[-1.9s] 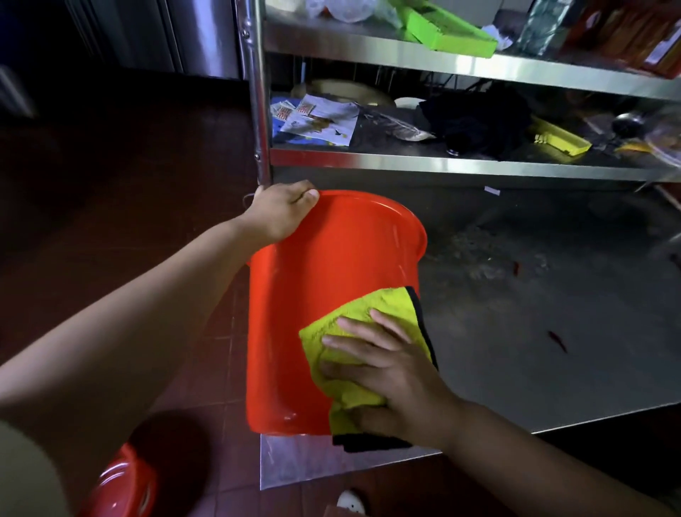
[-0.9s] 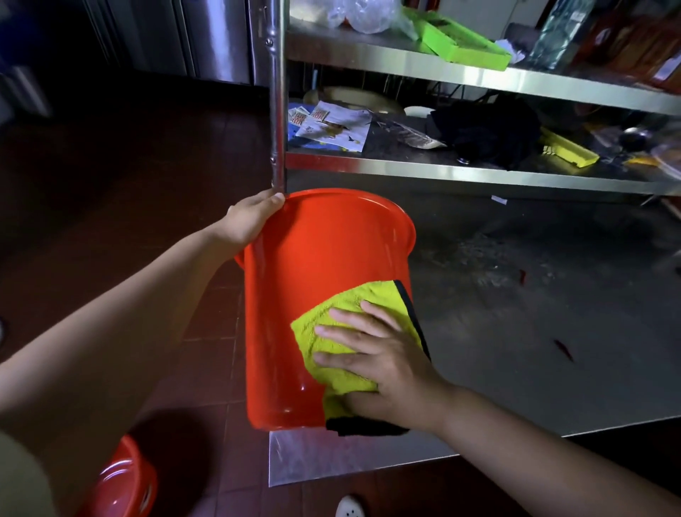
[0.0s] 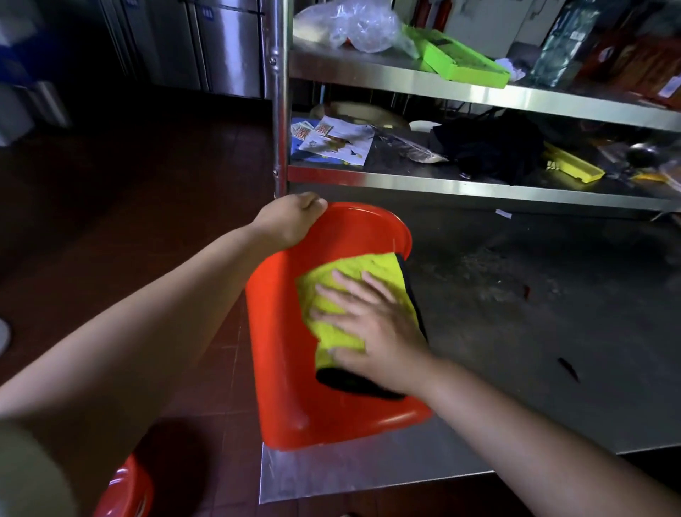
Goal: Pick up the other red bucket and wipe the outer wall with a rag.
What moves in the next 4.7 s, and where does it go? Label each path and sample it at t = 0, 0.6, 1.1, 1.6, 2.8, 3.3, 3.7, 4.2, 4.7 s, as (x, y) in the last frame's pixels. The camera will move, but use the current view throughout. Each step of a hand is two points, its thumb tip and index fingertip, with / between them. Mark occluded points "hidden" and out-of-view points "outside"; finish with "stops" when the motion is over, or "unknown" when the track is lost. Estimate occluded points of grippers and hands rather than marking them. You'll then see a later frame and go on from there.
red plastic bucket with wire handle: (335, 323) (325, 322) (318, 326) (318, 322) (318, 311) (311, 308) (315, 305) (312, 325) (308, 322)
yellow rag with black trim: (360, 320) (350, 257) (365, 366) (354, 258) (343, 250) (333, 365) (345, 245) (336, 312) (339, 287)
left hand: (324, 201)/(315, 210) (294, 201)/(292, 199) (280, 206)/(288, 212) (273, 203)/(285, 218) (279, 198)/(277, 217) (267, 203)/(261, 224) (265, 201)/(268, 219) (320, 201)/(315, 214) (306, 201)/(310, 204)
right hand: (326, 350)/(308, 314) (316, 257)/(305, 234) (338, 398)/(316, 360) (323, 255)/(314, 231) (323, 251)/(309, 230) (316, 409)/(286, 377) (326, 248)/(311, 229) (304, 344)/(283, 312) (315, 299)/(301, 277)

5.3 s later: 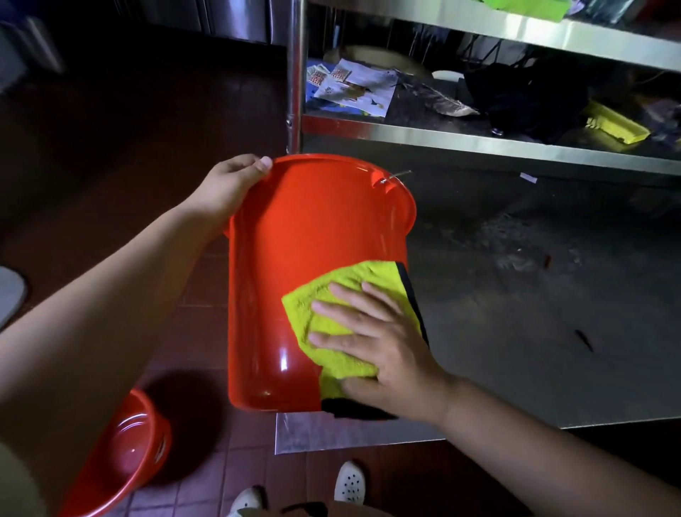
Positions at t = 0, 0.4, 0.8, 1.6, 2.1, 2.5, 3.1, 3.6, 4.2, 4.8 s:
red plastic bucket with wire handle: (321, 280) (324, 282) (325, 290) (318, 307) (317, 304) (330, 301) (309, 330) (305, 284) (304, 287) (305, 292)
yellow rag with black trim: (356, 333) (365, 240) (351, 237) (368, 245) (350, 244) (351, 290) (350, 319) (397, 267) (378, 333) (353, 259)
left hand: (272, 158)/(266, 181) (275, 158)/(276, 176) (293, 157)/(301, 165) (271, 168)/(277, 181) (224, 206)/(239, 225) (222, 206)/(233, 223) (297, 172)/(270, 181) (252, 164)/(236, 202) (224, 187)/(217, 222) (204, 205)/(207, 239)
right hand: (329, 366)/(307, 329) (341, 240)/(328, 216) (318, 251)/(299, 218) (347, 241)/(332, 211) (300, 248)/(298, 200) (304, 305)/(292, 250) (299, 340)/(295, 289) (363, 243)/(361, 208) (341, 371)/(320, 321) (304, 270)/(304, 218)

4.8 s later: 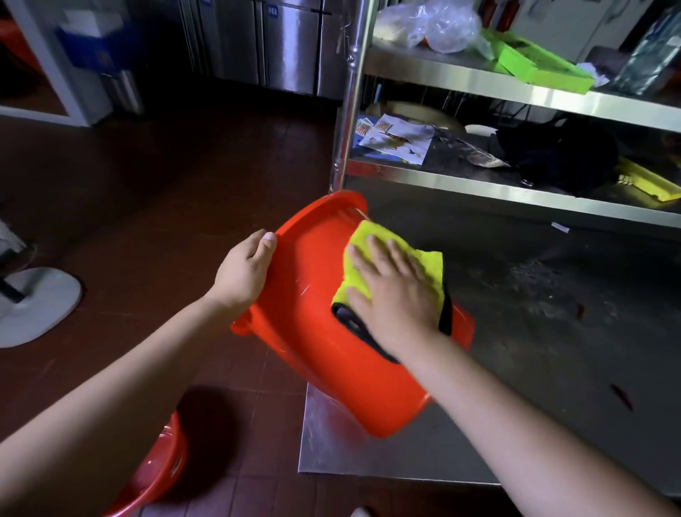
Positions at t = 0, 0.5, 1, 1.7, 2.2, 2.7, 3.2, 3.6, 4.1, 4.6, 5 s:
red plastic bucket with wire handle: (346, 311) (359, 306) (347, 317) (365, 302) (342, 316) (338, 325) (338, 321) (345, 315) (340, 315) (371, 335) (354, 332)
yellow rag with black trim: (390, 286) (352, 283) (332, 269) (347, 267) (346, 261) (333, 264) (430, 341) (394, 311) (414, 361) (362, 287) (412, 329)
left hand: (272, 230)/(267, 258) (265, 239)/(270, 266) (234, 265)/(236, 291) (252, 256)/(246, 287) (269, 214)/(263, 249) (268, 222)/(264, 253) (303, 240)/(281, 251) (312, 232)/(286, 246) (306, 237)/(277, 253) (298, 262)/(285, 286) (263, 279)/(263, 306)
right hand: (347, 292)/(351, 247) (312, 302)/(306, 250) (285, 288)/(283, 237) (311, 288)/(298, 245) (304, 265)/(307, 223) (292, 258)/(302, 217) (392, 348)/(399, 298) (345, 315)/(364, 267) (375, 392)/(379, 329) (313, 285)/(334, 236) (371, 331)/(379, 282)

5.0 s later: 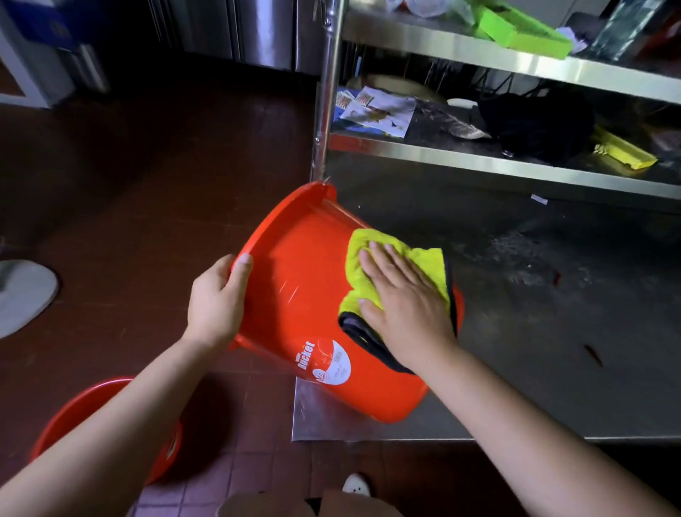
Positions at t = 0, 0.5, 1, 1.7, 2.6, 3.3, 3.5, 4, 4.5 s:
red plastic bucket with wire handle: (340, 302) (336, 304) (328, 310) (338, 309) (337, 305) (339, 311) (340, 309) (339, 303) (322, 321)
yellow rag with black trim: (397, 296) (405, 347) (402, 280) (347, 252) (322, 253) (429, 307) (390, 294) (400, 299) (422, 325)
left hand: (246, 252)/(248, 280) (270, 199)/(264, 237) (246, 220)/(249, 244) (243, 220)/(253, 230) (237, 226)/(235, 260) (255, 255)/(239, 279) (261, 249)/(244, 273) (258, 252)/(249, 275) (288, 222)/(270, 240)
right hand: (358, 300)/(364, 252) (368, 383)/(357, 321) (379, 250)/(377, 237) (307, 246)/(307, 206) (278, 247)/(297, 201) (404, 275)/(419, 253) (343, 285)/(374, 243) (362, 305)/(371, 261) (378, 316)/(394, 269)

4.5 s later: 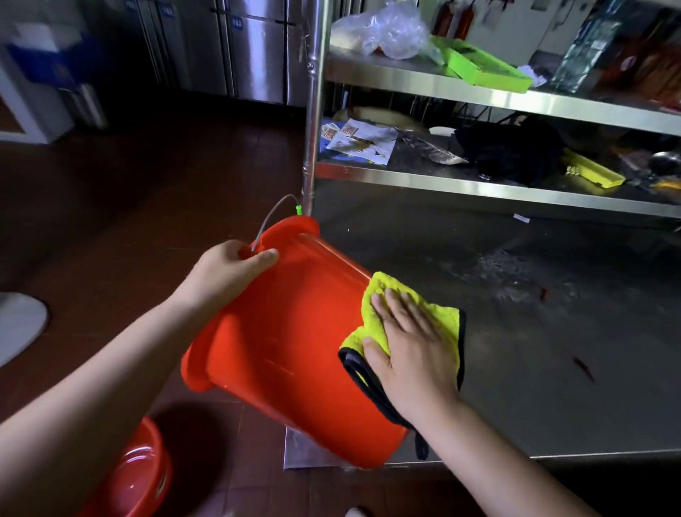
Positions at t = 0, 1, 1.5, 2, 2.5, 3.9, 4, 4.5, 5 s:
red plastic bucket with wire handle: (309, 341) (346, 319) (330, 331) (335, 328) (336, 278) (341, 261) (342, 258) (347, 267) (338, 264)
yellow rag with black trim: (404, 341) (410, 309) (387, 314) (362, 294) (452, 298) (415, 289) (412, 289) (403, 308) (359, 320)
left hand: (275, 247)/(258, 264) (269, 270)/(245, 314) (285, 234)/(288, 263) (277, 247)/(275, 273) (335, 240)/(303, 231) (298, 245)/(273, 273) (296, 247)/(272, 272) (291, 258)/(276, 287) (285, 271)/(238, 246)
right hand: (362, 334)/(376, 288) (380, 282)/(395, 248) (346, 302)/(366, 260) (325, 286)/(336, 247) (461, 265)/(451, 274) (395, 326)/(395, 288) (385, 326)/(390, 290) (365, 333)/(376, 303) (306, 343)/(337, 316)

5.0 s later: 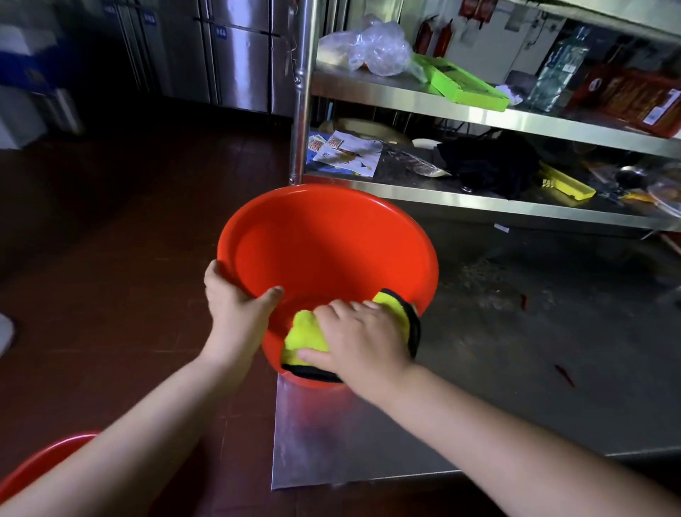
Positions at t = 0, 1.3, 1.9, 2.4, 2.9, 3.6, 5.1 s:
red plastic bucket with wire handle: (327, 279) (315, 268) (353, 307) (338, 315) (364, 325) (364, 331) (360, 340)
yellow rag with black trim: (349, 336) (340, 364) (319, 355) (287, 374) (336, 327) (346, 333) (288, 366)
left hand: (273, 286)/(224, 261) (239, 322)/(229, 328) (231, 331)/(225, 338) (229, 326)/(225, 329) (233, 319)/(229, 326) (246, 294)/(228, 293) (254, 371)/(244, 359)
right hand: (295, 361)/(326, 332) (312, 416)/(307, 374) (292, 338)/(303, 322) (263, 365)/(272, 331) (313, 316)/(328, 299) (324, 324)/(335, 302) (265, 366)/(281, 330)

